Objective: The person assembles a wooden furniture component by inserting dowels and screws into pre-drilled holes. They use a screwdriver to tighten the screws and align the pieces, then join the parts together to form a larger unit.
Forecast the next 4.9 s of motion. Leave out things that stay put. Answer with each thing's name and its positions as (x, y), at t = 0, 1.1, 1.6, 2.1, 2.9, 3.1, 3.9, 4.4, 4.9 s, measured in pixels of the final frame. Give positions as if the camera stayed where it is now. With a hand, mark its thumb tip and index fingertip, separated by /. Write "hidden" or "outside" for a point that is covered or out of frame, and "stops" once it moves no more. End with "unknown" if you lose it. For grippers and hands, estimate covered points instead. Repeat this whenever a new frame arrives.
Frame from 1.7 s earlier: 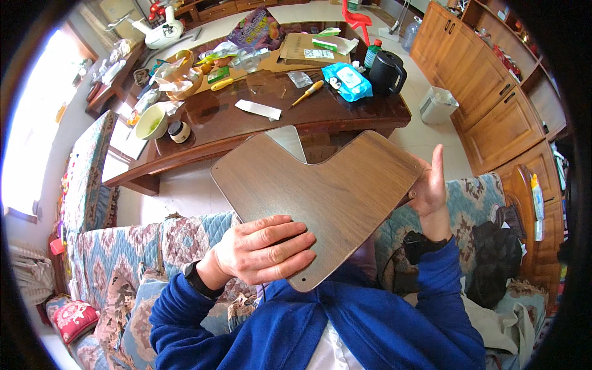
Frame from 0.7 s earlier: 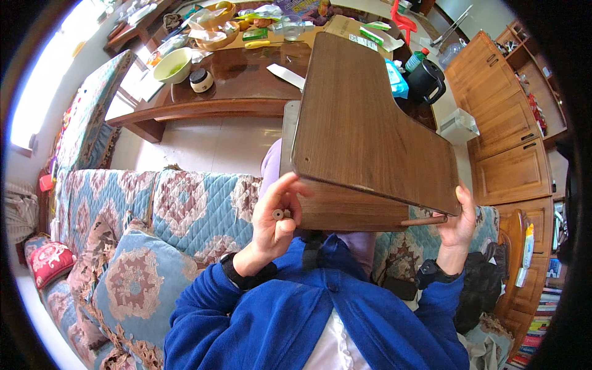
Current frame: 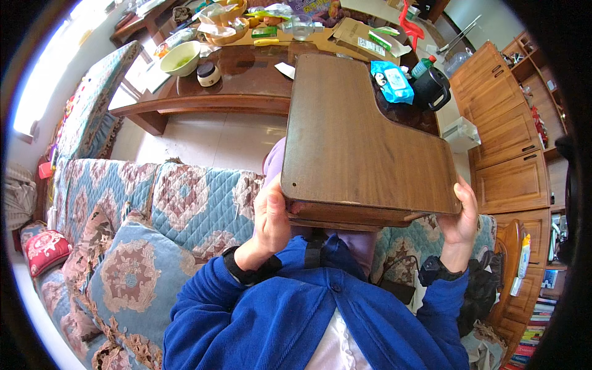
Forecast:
L-shaped wooden panel: (356, 153) (388, 158) (400, 150) (400, 158) (384, 168) (377, 171) (388, 175) (310, 150) (279, 143)
wooden tiered shelf assembly with posts: (342, 216) (341, 205) (342, 182) (339, 192) (335, 214) (333, 221) (332, 222) (340, 227) (285, 127)
left hand: (264, 193)/(304, 186) (241, 149)/(267, 158) (248, 121)/(276, 140) (246, 136)/(273, 153) (237, 179)/(268, 175) (234, 189)/(263, 172) (246, 171)/(259, 154) (212, 171)/(218, 143) (216, 134)/(220, 128)
right hand: (460, 186)/(442, 164) (452, 178)/(434, 164) (445, 150)/(438, 149) (448, 165)/(439, 165) (449, 193)/(434, 177) (449, 204)/(434, 182) (443, 202)/(430, 184) (451, 150)/(429, 136) (322, 72)/(322, 75)

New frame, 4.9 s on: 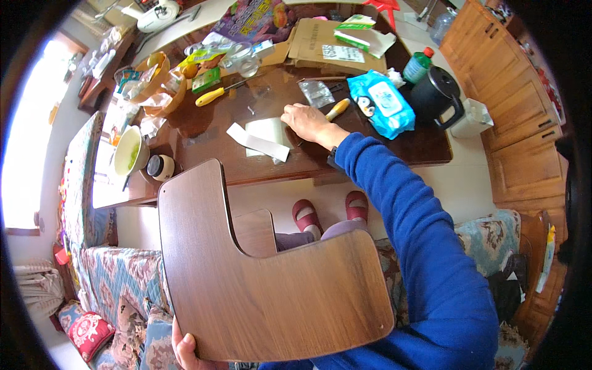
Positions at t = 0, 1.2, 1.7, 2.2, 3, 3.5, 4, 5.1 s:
L-shaped wooden panel: (245, 296) (263, 261) (272, 271) (283, 306) (157, 284) (195, 292) (191, 303) (191, 303)
wooden tiered shelf assembly with posts: (255, 233) (304, 297) (305, 294) (306, 316) (306, 316) (306, 316) (306, 316) (271, 306)
small brass screw: hidden (416, 346) (402, 344) (410, 363) (365, 308) (358, 323) hidden hidden
left hand: (180, 337)/(183, 303) (184, 321)/(193, 317) (188, 324)/(193, 333) (208, 359)/(212, 348) (159, 334)/(158, 327) (206, 322)/(199, 319) (231, 318)/(199, 281) (218, 274)/(220, 255)
right hand: (287, 118)/(289, 120) (429, 350)/(426, 342) (409, 354)/(406, 335) (425, 366)/(420, 356) (369, 300)/(366, 302) (360, 314)/(358, 316) (366, 201)/(360, 204) (302, 76)/(297, 73)

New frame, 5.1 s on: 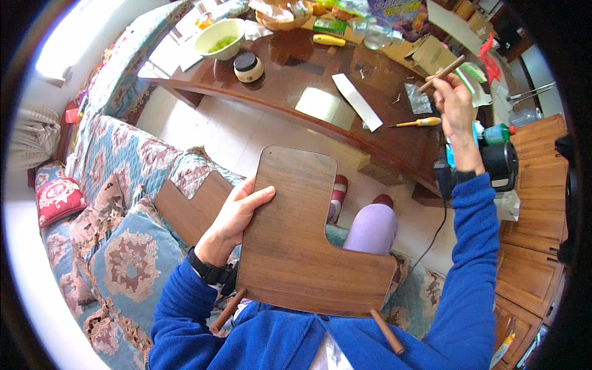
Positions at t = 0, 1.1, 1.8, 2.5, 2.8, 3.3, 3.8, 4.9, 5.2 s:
wooden tiered shelf assembly with posts: (301, 250) (315, 290) (348, 252) (360, 264) (367, 267) stops
small brass screw: hidden hidden hidden hidden hidden hidden (400, 315) (396, 320) (398, 274)
brown wooden dowel rod: (442, 74) (335, 337) (356, 319) (369, 306) (380, 311) (381, 281) (368, 301) (386, 319) (405, 301)
left hand: (273, 188)/(279, 172) (299, 307)/(342, 315) (357, 295)/(383, 291) (359, 286)/(386, 284) (367, 307)/(381, 300) (365, 274)/(376, 264) (380, 310)/(384, 306) (393, 315)/(393, 312) (394, 278)/(396, 271)
right hand: (434, 80)/(432, 75) outside/(326, 347) (363, 283)/(376, 269) (373, 300)/(371, 294) (367, 306)/(373, 299) (412, 301)/(405, 293) (443, 318)/(424, 283) (380, 331)/(380, 310) (402, 307)/(405, 295)

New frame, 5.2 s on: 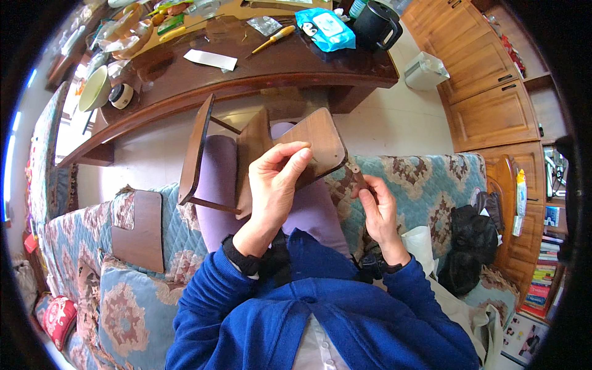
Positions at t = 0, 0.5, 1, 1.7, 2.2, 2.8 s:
wooden tiered shelf assembly with posts: (254, 148) (254, 148) (254, 148) (284, 136) (277, 137) (219, 184)
small brass screw: (310, 148) (332, 154) (337, 154) (328, 154) (344, 147) (359, 141)
brown wooden dowel rod: (361, 182) (356, 178) (361, 174) (344, 173) (348, 172) (370, 159)
left hand: (308, 153)/(307, 147) (326, 155)/(324, 148) (329, 160)/(331, 150) (321, 157)/(324, 148) (329, 158)/(329, 154) (326, 198)/(320, 179)
right hand: (361, 189)/(357, 178) (355, 186)/(353, 174) (361, 181)/(359, 167) (352, 181)/(352, 172) (357, 181)/(357, 171) (372, 168)/(368, 161)

